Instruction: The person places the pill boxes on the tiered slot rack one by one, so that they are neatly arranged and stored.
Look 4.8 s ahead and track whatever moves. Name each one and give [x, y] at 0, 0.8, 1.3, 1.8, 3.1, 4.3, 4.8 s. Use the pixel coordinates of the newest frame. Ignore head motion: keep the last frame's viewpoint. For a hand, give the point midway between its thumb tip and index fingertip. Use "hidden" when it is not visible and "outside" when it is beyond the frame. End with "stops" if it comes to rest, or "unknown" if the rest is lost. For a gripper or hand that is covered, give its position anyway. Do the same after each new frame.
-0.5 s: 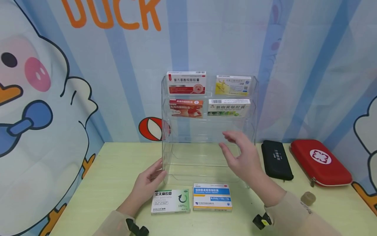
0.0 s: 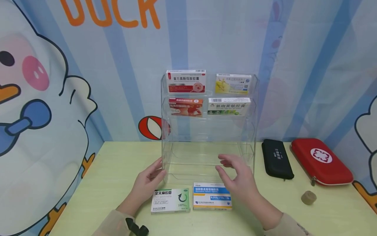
blue, white and orange pill box: [212, 197] [212, 197] [212, 197] [212, 197] [211, 201] [212, 175] [207, 132]
right hand: [215, 159] [217, 174] [217, 181] [215, 186] [216, 193] [222, 168] [218, 132]

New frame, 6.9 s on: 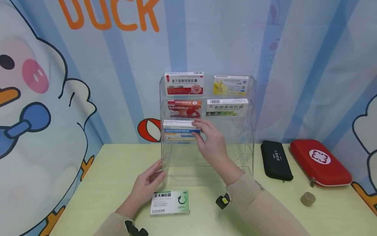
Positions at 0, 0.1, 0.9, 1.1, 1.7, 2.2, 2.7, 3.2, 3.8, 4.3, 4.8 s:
white and green pill box with arrow logo: [170, 203] [170, 203] [170, 203] [170, 203] [170, 203] [170, 203] [169, 203] [173, 201] [179, 195] [196, 166] [221, 133]
right hand: [191, 127] [191, 127] [193, 141] [189, 152] [180, 178] [179, 188] [177, 191] [179, 192] [188, 183] [207, 160] [232, 133]

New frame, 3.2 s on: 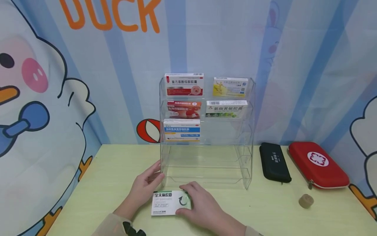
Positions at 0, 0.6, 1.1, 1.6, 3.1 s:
white and green pill box with arrow logo: [171, 203] [178, 196] [195, 167] [221, 134] [222, 130]
right hand: [178, 193] [187, 184] [206, 161] [231, 135] [229, 127]

